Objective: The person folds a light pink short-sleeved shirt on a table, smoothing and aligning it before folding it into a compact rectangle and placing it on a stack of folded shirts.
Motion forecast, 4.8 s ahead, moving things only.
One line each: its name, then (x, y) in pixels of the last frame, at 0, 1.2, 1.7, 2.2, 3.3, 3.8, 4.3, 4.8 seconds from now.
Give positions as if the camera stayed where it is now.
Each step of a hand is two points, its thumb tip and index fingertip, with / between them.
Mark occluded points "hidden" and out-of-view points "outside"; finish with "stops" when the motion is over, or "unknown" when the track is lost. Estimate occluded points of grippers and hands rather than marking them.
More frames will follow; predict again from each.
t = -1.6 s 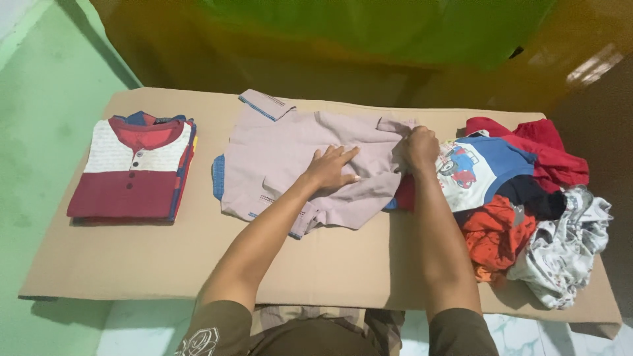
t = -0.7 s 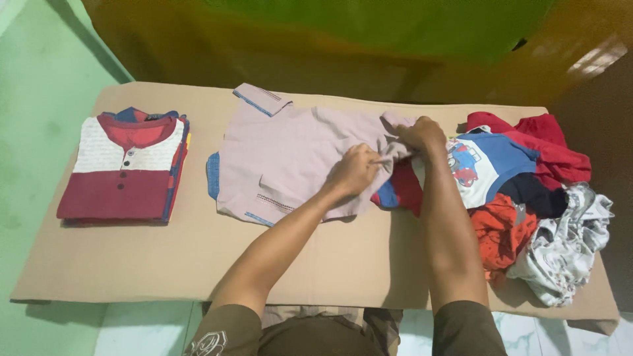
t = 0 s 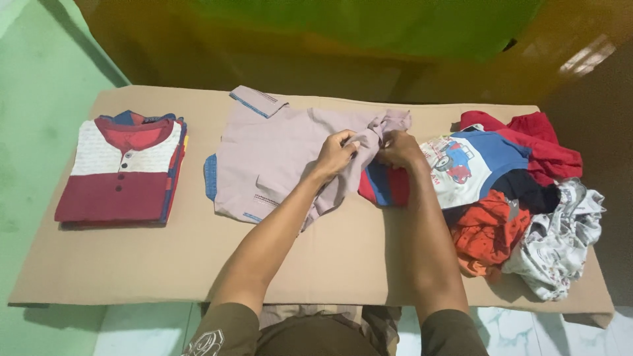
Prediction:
light pink short-sleeved shirt: (305, 160) (306, 160) (307, 161) (311, 165) (315, 167) (313, 170) (318, 174) (320, 174)
left hand: (359, 144)/(363, 138) (382, 204)/(385, 181) (377, 187)/(376, 185) (380, 207)/(388, 190) (377, 175)/(373, 150) (362, 156)/(354, 137) (337, 145)/(329, 129) (292, 137)/(283, 122)
right hand: (378, 154)/(379, 148) (411, 127)/(414, 113) (411, 128)/(403, 124) (410, 134)/(410, 130) (395, 146)/(393, 141) (394, 132)/(391, 117) (376, 133)/(393, 117) (378, 132)/(401, 119)

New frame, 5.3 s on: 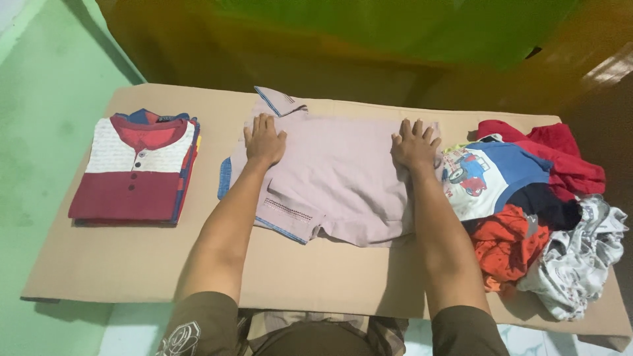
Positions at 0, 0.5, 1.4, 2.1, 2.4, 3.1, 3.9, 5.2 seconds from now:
light pink short-sleeved shirt: (328, 175) (330, 178) (330, 177) (332, 177) (331, 178) (330, 182) (330, 185) (331, 190)
left hand: (283, 130)/(272, 118) (263, 120)/(255, 107) (262, 107)/(258, 98) (266, 116)/(267, 110) (260, 114)/(261, 112) (255, 144)/(256, 141) (257, 153)/(260, 150) (232, 159)/(244, 146)
right hand: (394, 134)/(406, 120) (407, 126)/(403, 122) (407, 118)/(406, 122) (416, 130)/(415, 130) (418, 125)/(420, 126) (391, 149)/(390, 146) (300, 146)/(304, 153) (302, 177)/(297, 176)

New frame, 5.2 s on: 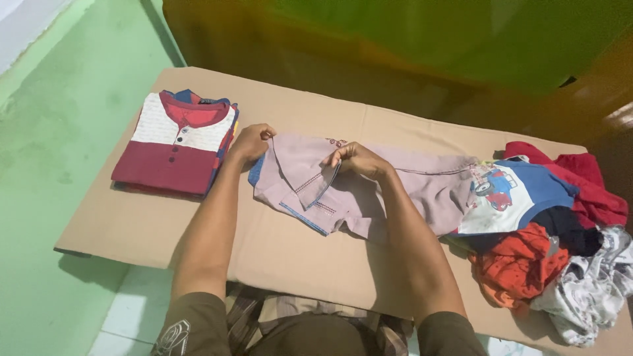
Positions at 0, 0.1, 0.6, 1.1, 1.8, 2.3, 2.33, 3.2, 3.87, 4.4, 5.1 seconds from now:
light pink short-sleeved shirt: (356, 188) (357, 188) (358, 187) (358, 185) (357, 183) (350, 175) (349, 174) stops
left hand: (263, 146)/(276, 135) (264, 141)/(272, 130) (274, 137)/(275, 131) (275, 135)/(276, 133) (279, 125)/(280, 126) (267, 117)/(268, 117) (266, 116)/(268, 115) (341, 154)/(343, 141) (340, 144)/(342, 144) (348, 147)/(346, 143) (349, 148)/(348, 147)
right hand: (332, 171)/(328, 169) (334, 163)/(331, 167) (326, 174)/(329, 164) (349, 157)/(350, 154) (376, 153)/(381, 148) (389, 143)/(391, 143) (389, 142)/(391, 141) (419, 162)/(415, 137) (442, 148)/(444, 135) (447, 139)/(447, 135) (451, 134)/(452, 132)

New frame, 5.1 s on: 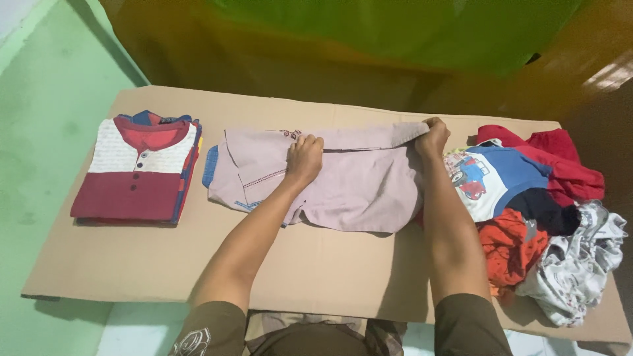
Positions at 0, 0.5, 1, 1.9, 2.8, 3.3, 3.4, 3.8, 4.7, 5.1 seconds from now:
left hand: (321, 152)/(319, 150) (327, 151)/(325, 150) (327, 149)/(324, 149) (333, 145)/(330, 147) (320, 144)/(326, 145) (303, 146)/(307, 151) (303, 148)/(305, 155) (300, 152)/(308, 156) (251, 144)/(242, 134) (241, 151)/(232, 138)
right hand: (420, 124)/(421, 122) (408, 143)/(416, 132) (425, 137)/(430, 125) (411, 129)/(409, 134) (390, 145)/(391, 144) (399, 159)/(395, 151) (400, 159)/(393, 152) (407, 158)/(398, 153) (310, 169)/(311, 146) (288, 165)/(293, 158)

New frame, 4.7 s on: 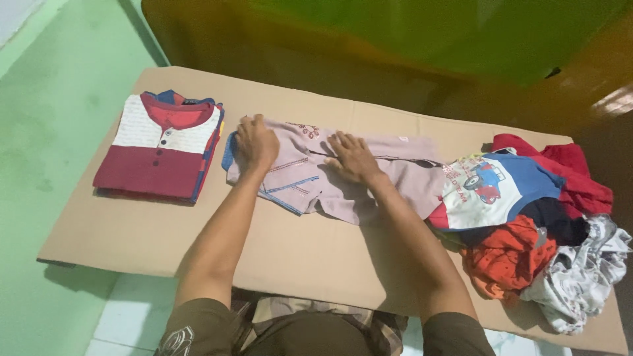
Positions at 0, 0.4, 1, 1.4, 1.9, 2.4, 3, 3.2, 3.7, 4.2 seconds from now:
left hand: (269, 131)/(262, 121) (260, 137)/(252, 124) (265, 141)/(258, 125) (260, 154)/(257, 140) (249, 141)/(246, 133) (242, 130)/(249, 129) (319, 153)/(324, 133) (323, 152)/(322, 137) (333, 150)/(326, 131) (350, 157)/(345, 138)
right hand: (325, 160)/(328, 138) (304, 155)/(309, 148) (301, 149)/(302, 137) (294, 157)/(293, 149) (306, 151)/(305, 148) (313, 162)/(310, 150) (331, 154)/(328, 150) (337, 161)/(335, 152) (338, 159)/(347, 138) (362, 154)/(375, 134)

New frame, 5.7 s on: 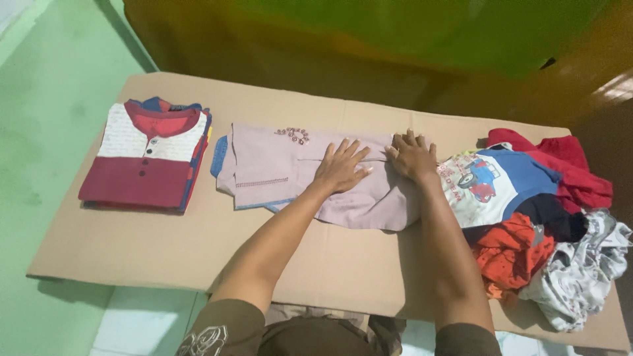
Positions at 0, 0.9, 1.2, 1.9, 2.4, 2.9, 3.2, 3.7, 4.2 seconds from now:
left hand: (369, 171)/(368, 149) (329, 148)/(315, 130) (313, 141)/(311, 128) (267, 137)/(253, 125) (245, 150)/(240, 143) (245, 152)/(243, 141) (243, 144)/(243, 140) (241, 126)/(242, 139) (252, 142)/(243, 123)
right hand: (388, 147)/(396, 137) (388, 146)/(404, 133) (354, 147)/(360, 126) (294, 152)/(311, 134) (290, 161)/(297, 141) (247, 212)/(249, 197) (250, 186)/(248, 187) (298, 143)/(296, 137) (312, 144)/(320, 126)

